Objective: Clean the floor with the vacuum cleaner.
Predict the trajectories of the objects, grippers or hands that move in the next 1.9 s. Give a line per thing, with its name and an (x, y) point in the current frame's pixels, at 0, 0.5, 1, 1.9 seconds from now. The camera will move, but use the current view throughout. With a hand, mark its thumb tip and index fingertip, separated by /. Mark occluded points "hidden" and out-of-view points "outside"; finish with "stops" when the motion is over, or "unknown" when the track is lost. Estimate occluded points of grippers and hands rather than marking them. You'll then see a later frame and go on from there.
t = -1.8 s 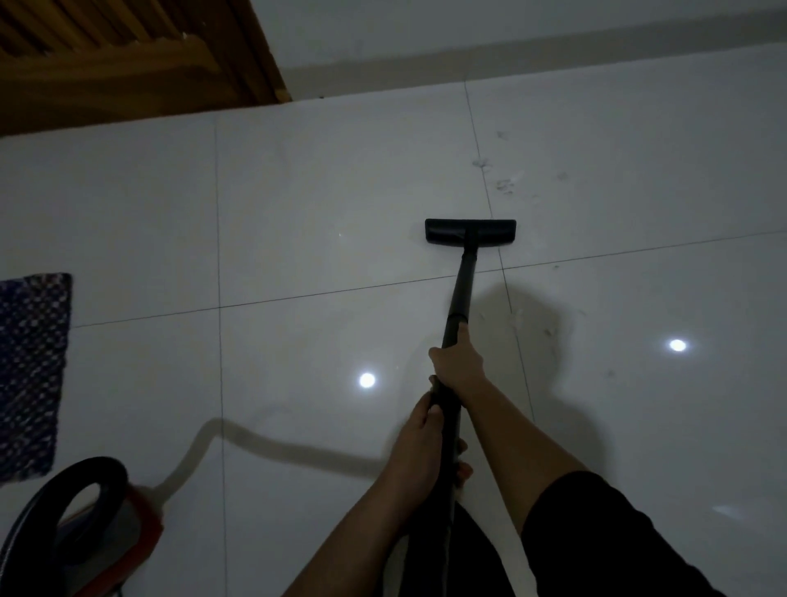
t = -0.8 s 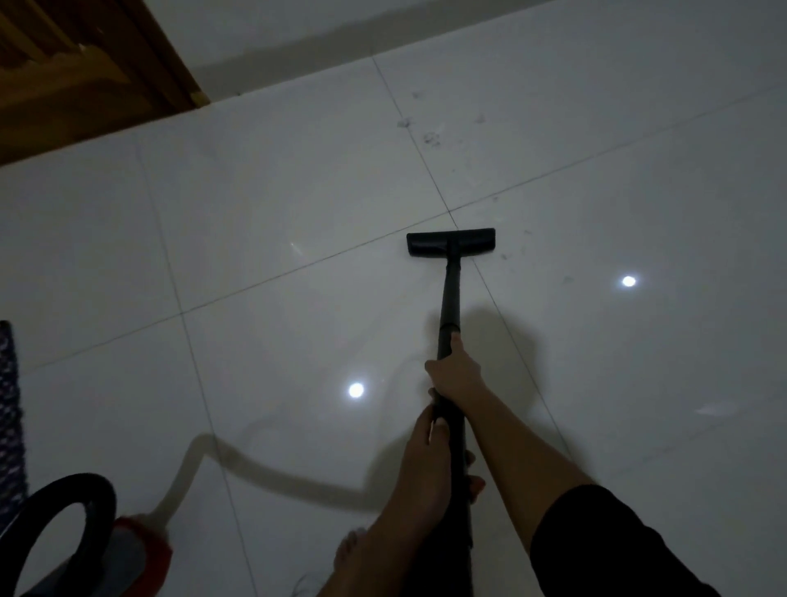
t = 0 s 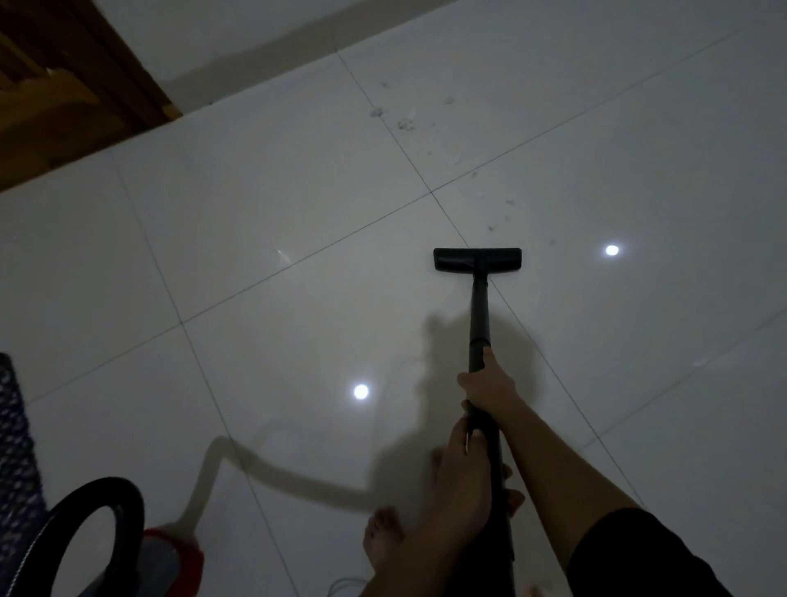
black vacuum wand with floor nozzle and hose: (478, 354) (568, 335) (548, 285) (388, 164)
left hand: (479, 425)/(492, 410) (584, 399)/(585, 386) (596, 329)/(588, 331) (402, 191)/(407, 188)
right hand: (460, 377)/(484, 341) (544, 361)/(565, 327) (529, 317)/(540, 283) (384, 193)/(393, 168)

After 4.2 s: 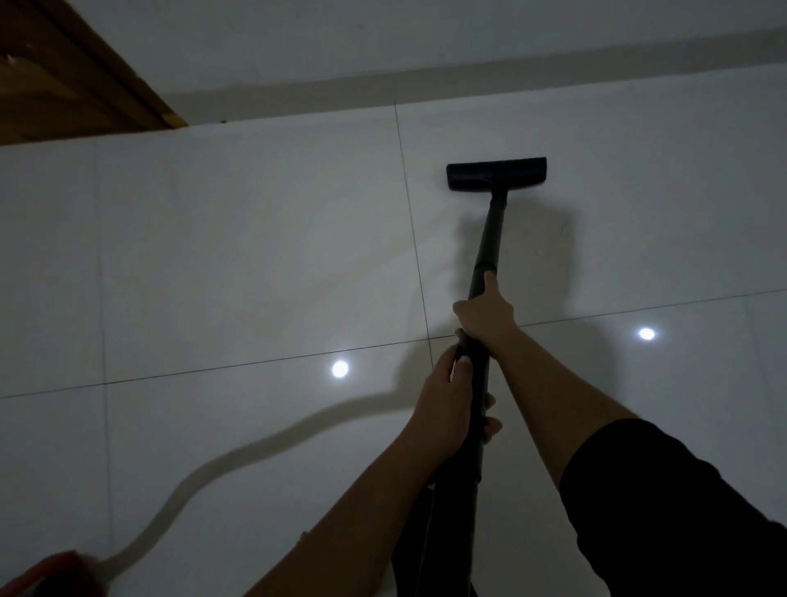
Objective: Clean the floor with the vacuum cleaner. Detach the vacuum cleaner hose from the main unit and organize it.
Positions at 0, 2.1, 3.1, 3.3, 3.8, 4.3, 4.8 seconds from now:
black vacuum wand with floor nozzle and hose: (482, 283) (261, 476) (453, 542) (441, 517) (351, 558) (274, 596) outside
left hand: (470, 356)/(487, 350) (208, 594)/(247, 562) outside outside outside/(315, 593) outside outside
right hand: (462, 310)/(493, 270) (257, 483)/(292, 432) (434, 547)/(464, 488) (421, 514)/(452, 459) (356, 506)/(400, 458) (294, 590)/(262, 552) outside/(239, 574)

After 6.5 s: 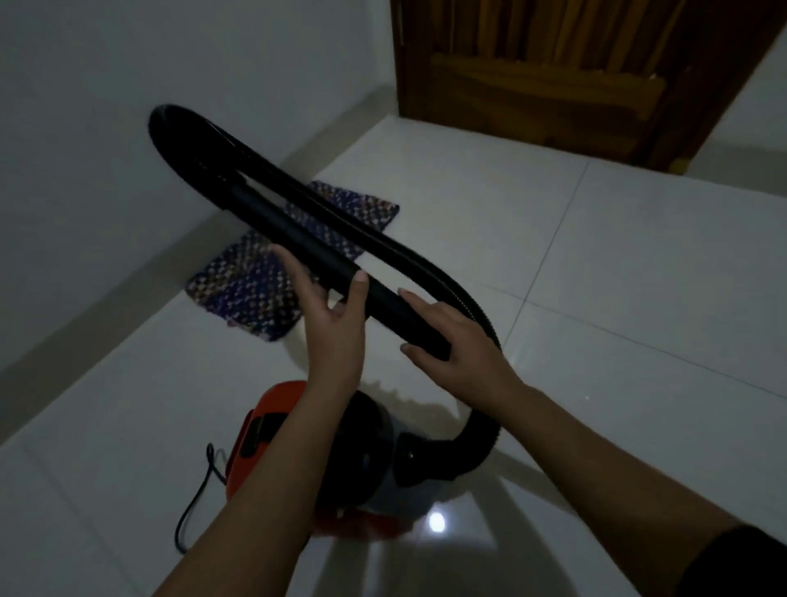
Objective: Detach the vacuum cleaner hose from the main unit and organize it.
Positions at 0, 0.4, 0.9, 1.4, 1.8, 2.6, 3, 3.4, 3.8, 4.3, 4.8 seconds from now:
black vacuum wand with floor nozzle and hose: (391, 310) (399, 330) (430, 356) (406, 331) (379, 348) (349, 319) (349, 314) (351, 311) (357, 313) (371, 310) (379, 303)
left hand: (363, 262)/(276, 228) (363, 287)/(277, 250) (392, 310)/(308, 272) (374, 293)/(301, 246) (346, 316)/(276, 271) (231, 432)/(233, 421) (248, 426)/(238, 416) (252, 422)/(244, 411) (251, 429)/(242, 420) (279, 374)/(274, 349) (352, 441)/(352, 400)
right hand: (400, 339)/(401, 280) (459, 277)/(454, 254) (441, 372)/(499, 283) (399, 359)/(456, 271) (382, 368)/(418, 285) (366, 355)/(384, 276) (366, 344)/(381, 271) (364, 341)/(380, 269) (373, 342)/(385, 269) (386, 338)/(398, 264) (389, 336)/(410, 257)

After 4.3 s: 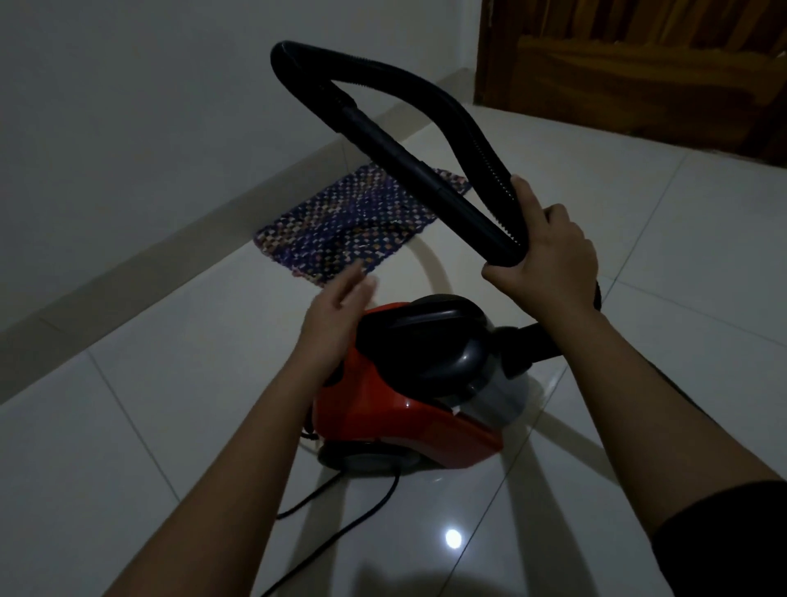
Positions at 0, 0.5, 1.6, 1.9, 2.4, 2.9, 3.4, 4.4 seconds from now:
black vacuum wand with floor nozzle and hose: (475, 229) (492, 214) outside outside outside (333, 4) outside outside
red and black vacuum canister: (412, 384) (409, 376) outside outside (316, 106) (323, 138) (328, 133) (341, 55)
left hand: (367, 286)/(359, 267) (452, 359)/(449, 320) outside outside (289, 105)/(272, 85) (301, 131)/(290, 122) (318, 111)/(308, 126) outside
right hand: (487, 264)/(516, 175) (501, 251)/(535, 162) outside outside outside (317, 13)/outside (332, 1)/outside outside

